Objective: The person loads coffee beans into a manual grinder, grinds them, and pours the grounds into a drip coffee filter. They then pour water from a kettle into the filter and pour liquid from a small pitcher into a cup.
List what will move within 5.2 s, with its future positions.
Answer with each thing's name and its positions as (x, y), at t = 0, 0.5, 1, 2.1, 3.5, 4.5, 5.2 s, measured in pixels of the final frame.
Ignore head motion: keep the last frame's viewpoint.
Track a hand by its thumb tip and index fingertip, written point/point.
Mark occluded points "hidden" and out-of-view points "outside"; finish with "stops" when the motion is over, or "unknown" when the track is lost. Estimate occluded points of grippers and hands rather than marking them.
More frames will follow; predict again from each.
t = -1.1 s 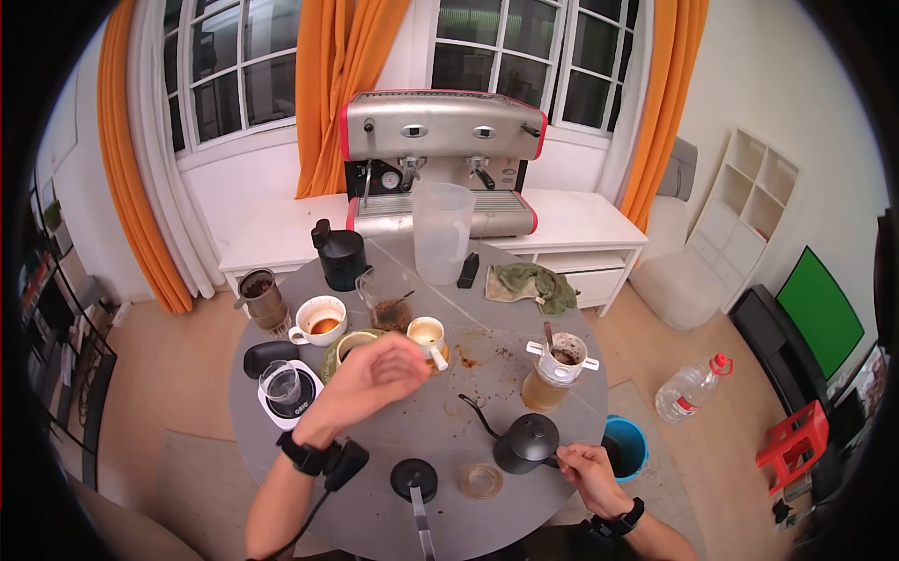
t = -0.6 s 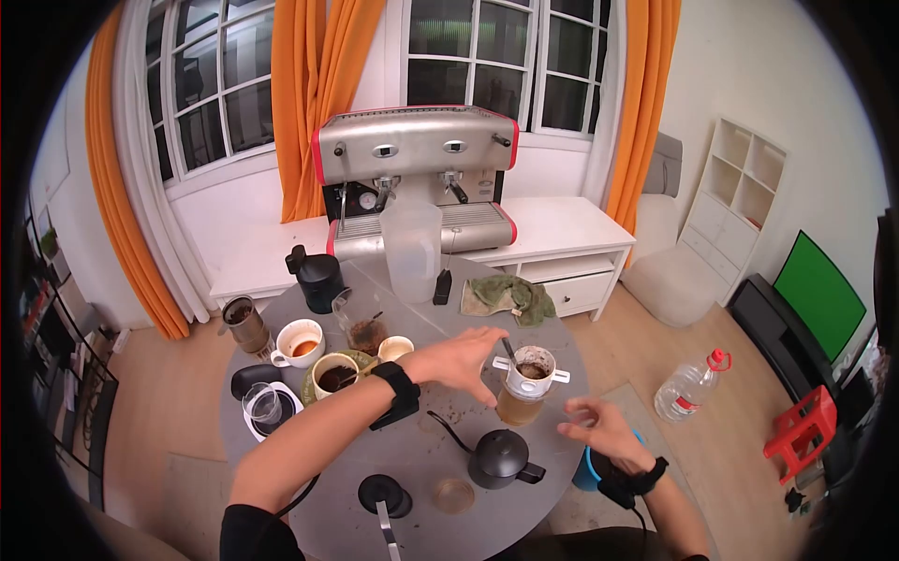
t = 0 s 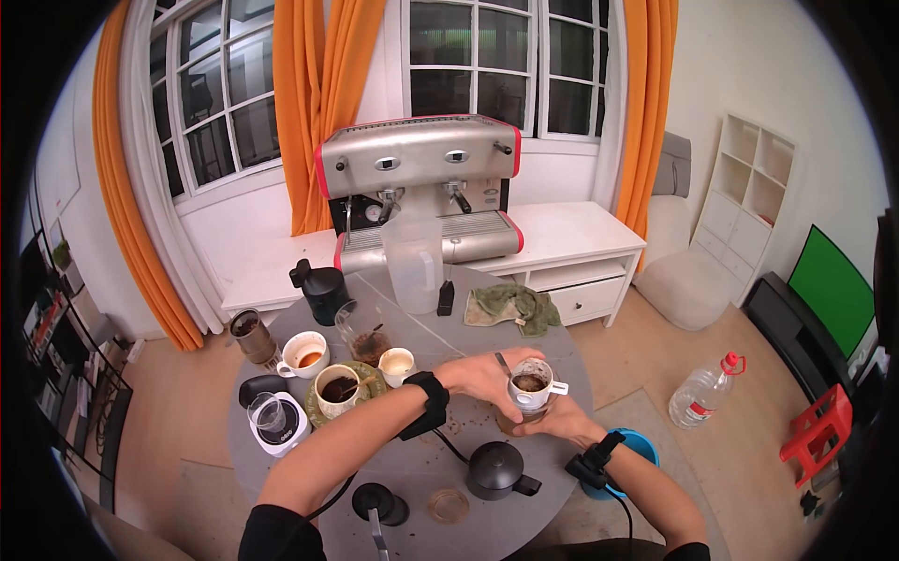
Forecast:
white drip coffee filter with spoon: (531, 383) (526, 358) (477, 341) (270, 284) (339, 317) (348, 326) (354, 285)
clear glass of brewed coffee: (514, 417) (514, 409) (481, 394) (330, 332) (378, 354) (373, 360) (399, 333)
left hand: (516, 419)/(542, 360) (516, 399)/(534, 337) (473, 389)/(489, 322) (281, 329)/(285, 266) (351, 351)/(346, 305) (360, 360)/(354, 311) (367, 323)/(362, 272)
right hand: (516, 433)/(515, 395) (509, 429)/(514, 389) (473, 415)/(479, 371) (340, 365)/(342, 314) (412, 366)/(390, 324) (414, 349)/(393, 332) (416, 355)/(419, 310)

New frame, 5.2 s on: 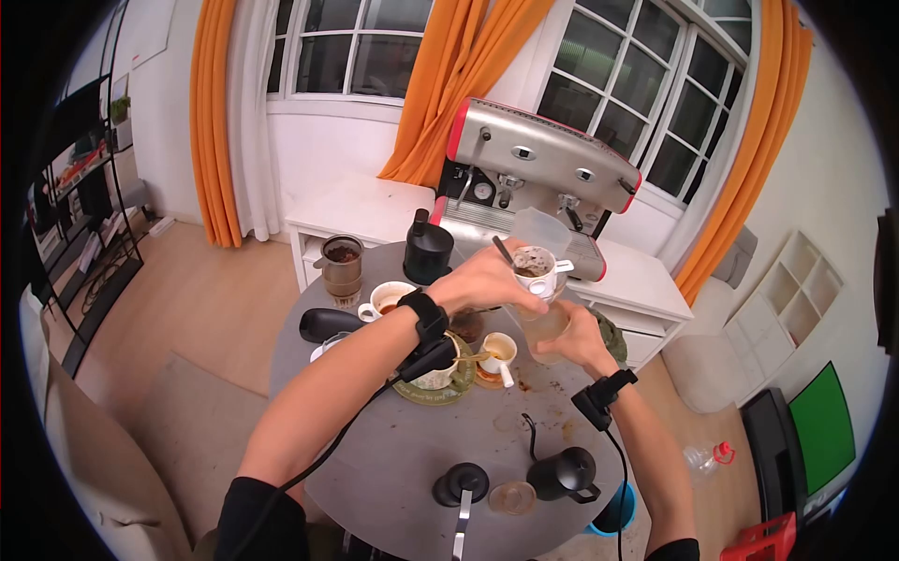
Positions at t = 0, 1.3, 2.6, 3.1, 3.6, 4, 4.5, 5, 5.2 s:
white drip coffee filter with spoon: (534, 269) (621, 402) (610, 399) stops
clear glass of brewed coffee: (542, 327) (599, 428) (570, 430) (570, 430) (570, 430) hidden hidden hidden hidden
small white pitcher with handle: (497, 352) (497, 352) (497, 353) (498, 351) (497, 318) (462, 320) (454, 326) stops
left hand: (540, 311)/(531, 257) (606, 432)/(617, 389) (472, 411)/(455, 415) (480, 429)/(460, 431) stops
right hand: (535, 350)/(547, 308) (585, 438)/(595, 406) (505, 359)/(518, 361) (501, 371)/(506, 378) (502, 342)/(508, 355) (473, 346)/(486, 350) (467, 352)/(479, 346) stops

